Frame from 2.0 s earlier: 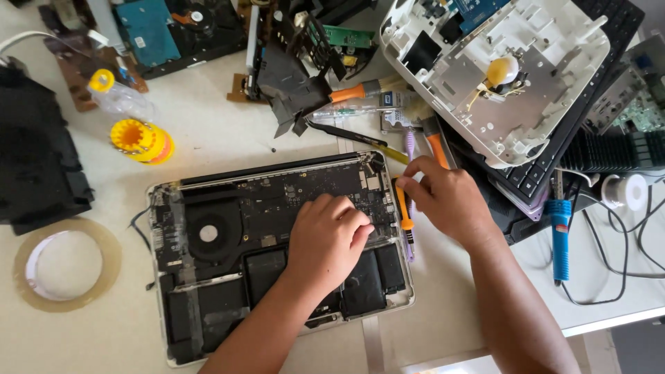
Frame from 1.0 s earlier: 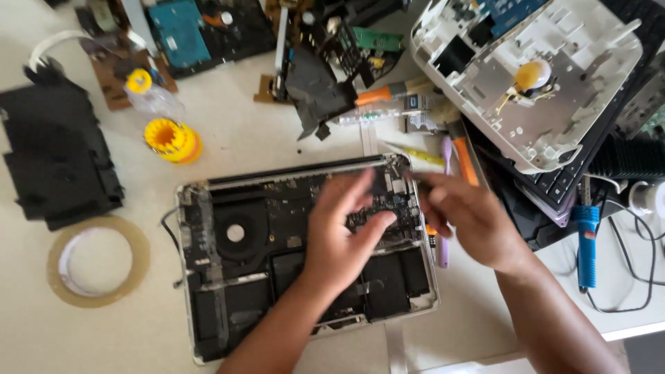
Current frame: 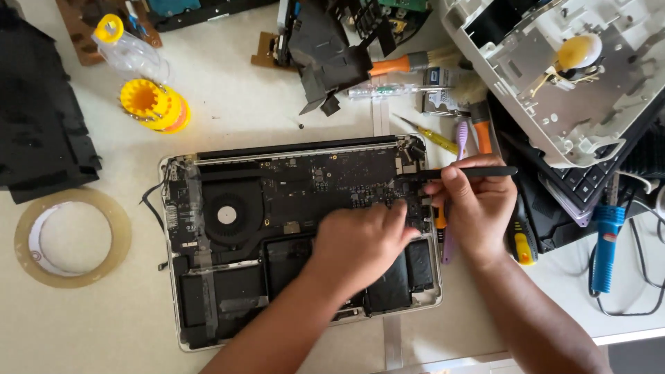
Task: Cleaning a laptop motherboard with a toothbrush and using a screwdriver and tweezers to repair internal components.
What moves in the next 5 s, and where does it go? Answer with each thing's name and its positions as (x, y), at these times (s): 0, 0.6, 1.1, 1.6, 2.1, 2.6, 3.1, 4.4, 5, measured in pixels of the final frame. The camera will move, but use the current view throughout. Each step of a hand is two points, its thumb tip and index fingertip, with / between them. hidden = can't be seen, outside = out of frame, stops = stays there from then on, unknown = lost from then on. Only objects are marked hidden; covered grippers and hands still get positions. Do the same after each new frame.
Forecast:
black curved tweezers: (459, 172) (453, 171) (451, 175) (481, 166) (509, 162) (516, 160) (471, 170) (448, 181) (449, 183)
orange and black precision screwdriver: (441, 220) (441, 220) (441, 220) (441, 220) (441, 220) (397, 188) (348, 152) (354, 188) (355, 189)
left hand: (407, 223)/(401, 207) (383, 224)/(394, 216) (384, 223)/(395, 216) (387, 224)/(395, 218) (462, 253)/(462, 259) (460, 204)/(458, 194) (366, 151)/(361, 145) (374, 202)/(370, 181) (375, 206)/(370, 185)
right hand: (449, 169)/(456, 169) (438, 165)/(444, 171) (434, 173)/(440, 172) (482, 162)/(486, 166) (519, 164)/(525, 163) (523, 159)/(525, 159) (468, 164)/(471, 165) (437, 178)/(440, 179) (435, 184)/(442, 181)

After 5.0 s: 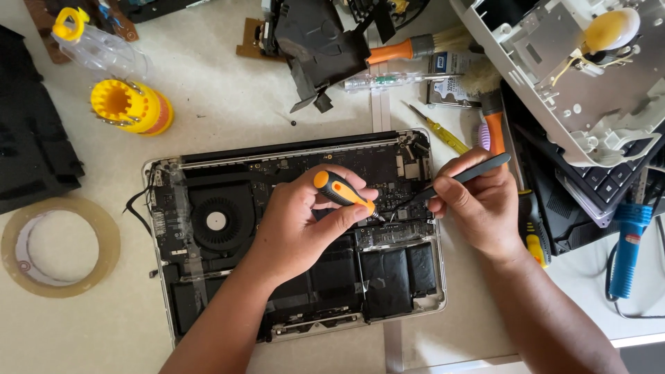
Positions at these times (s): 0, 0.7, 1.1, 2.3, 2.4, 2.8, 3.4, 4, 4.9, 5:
black curved tweezers: (453, 181) (445, 192) (446, 189) (463, 202) (461, 214) (439, 236) (456, 235) (427, 253) (464, 210) (460, 200)
orange and black precision screwdriver: (346, 193) (354, 207) (358, 206) (342, 190) (342, 190) (342, 188) (342, 191) stops
left hand: (367, 212)/(363, 188) (375, 228)/(371, 203) (376, 228)/(372, 200) (365, 207)/(359, 182) (364, 207)/(358, 183) (366, 207)/(358, 182) (365, 208)/(358, 188) (366, 209)/(357, 186) (365, 212)/(359, 188) (365, 214)/(359, 189)
right hand: (438, 181)/(445, 178) (429, 195)/(437, 188) (427, 195)/(435, 187) (433, 201)/(447, 196) (432, 209)/(447, 205) (415, 244)/(430, 248) (424, 220)/(437, 228) (428, 264)/(439, 267) (441, 206)/(451, 205) (442, 197)/(452, 197)

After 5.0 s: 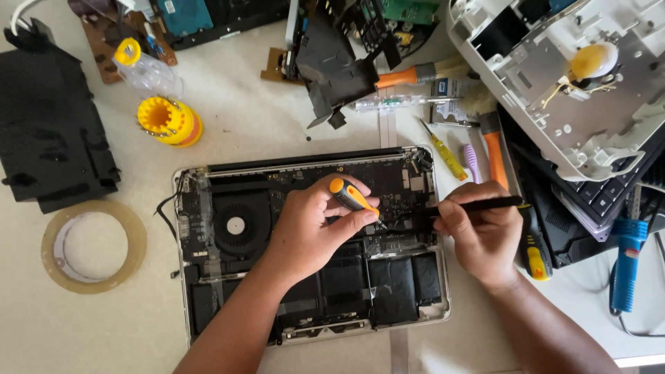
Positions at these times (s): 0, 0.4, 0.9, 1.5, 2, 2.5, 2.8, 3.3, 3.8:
black curved tweezers: (461, 208) (455, 196) (498, 254) (470, 234) (456, 191) (439, 236) (472, 224) (474, 222) (468, 219)
right hand: (444, 205)/(454, 205) (441, 191)/(446, 195) (463, 260)/(482, 248) (460, 234)/(463, 229) (445, 191)/(445, 192) (414, 230)/(426, 227) (465, 219)/(465, 222) (467, 219)/(471, 217) (455, 215)/(461, 219)

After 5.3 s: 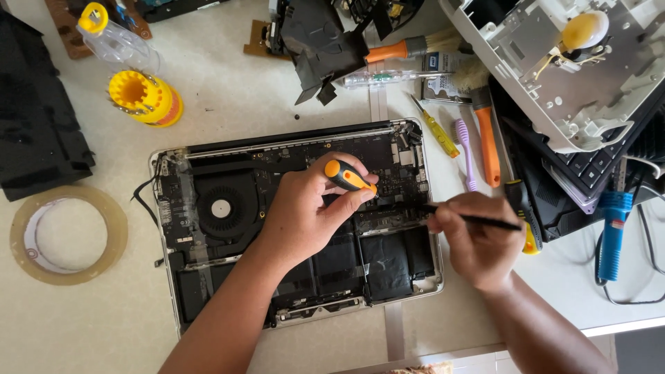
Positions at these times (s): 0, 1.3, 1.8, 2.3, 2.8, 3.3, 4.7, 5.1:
black curved tweezers: (463, 217) (455, 183) (454, 182) (452, 183) (458, 225) (450, 181) (462, 187) (477, 175)
right hand: (438, 212)/(451, 209) (455, 178)/(455, 179) (452, 179)/(453, 179) (450, 179)/(450, 180) (433, 223)/(442, 217) (451, 175)/(449, 178) (454, 183)/(455, 186) (473, 175)/(477, 172)

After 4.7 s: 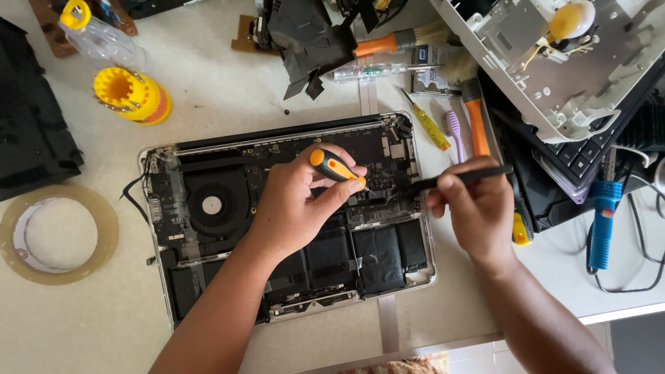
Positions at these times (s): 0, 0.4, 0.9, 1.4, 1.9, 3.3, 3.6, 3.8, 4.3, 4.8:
black curved tweezers: (453, 179) (468, 167) (471, 171) (472, 183) (463, 169) (466, 172) (487, 174) (484, 176) (477, 169) (487, 168)
right hand: (444, 175)/(446, 178) (465, 167)/(468, 165) (462, 166)/(465, 167) (456, 182)/(464, 177) (456, 168)/(456, 168) (457, 169)/(460, 173) (483, 171)/(491, 167) (476, 173)/(484, 169) (471, 165)/(474, 167) (476, 163)/(481, 167)

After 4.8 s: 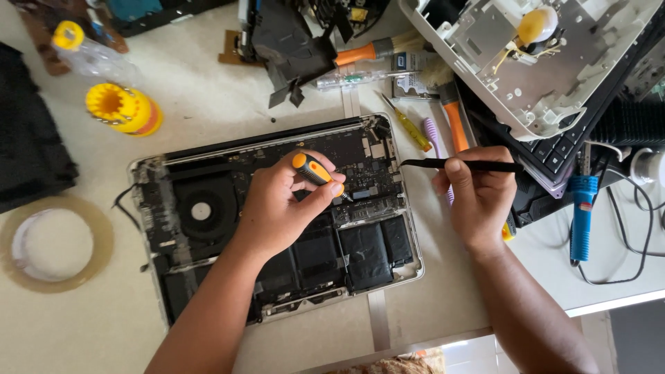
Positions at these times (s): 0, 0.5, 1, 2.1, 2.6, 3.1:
black curved tweezers: (461, 165) (435, 161) (387, 127) (397, 129) (205, 112) (154, 110)
orange and black precision screwdriver: (318, 173) (111, 177) (152, 184) (141, 180) (177, 178) (175, 182)
opened laptop with exposed motherboard: (276, 221) (273, 232) (291, 220) (288, 228) (291, 223) (284, 227)
left hand: (337, 186)/(331, 172) (143, 165)/(121, 186) (150, 198)/(139, 185) (141, 191)/(129, 169) (178, 188)/(168, 155) (171, 194)/(158, 157)
right hand: (451, 160)/(457, 164) (422, 170)/(418, 159) (374, 134)/(383, 115) (397, 135)/(402, 126) (214, 109)/(199, 109) (157, 99)/(152, 100)

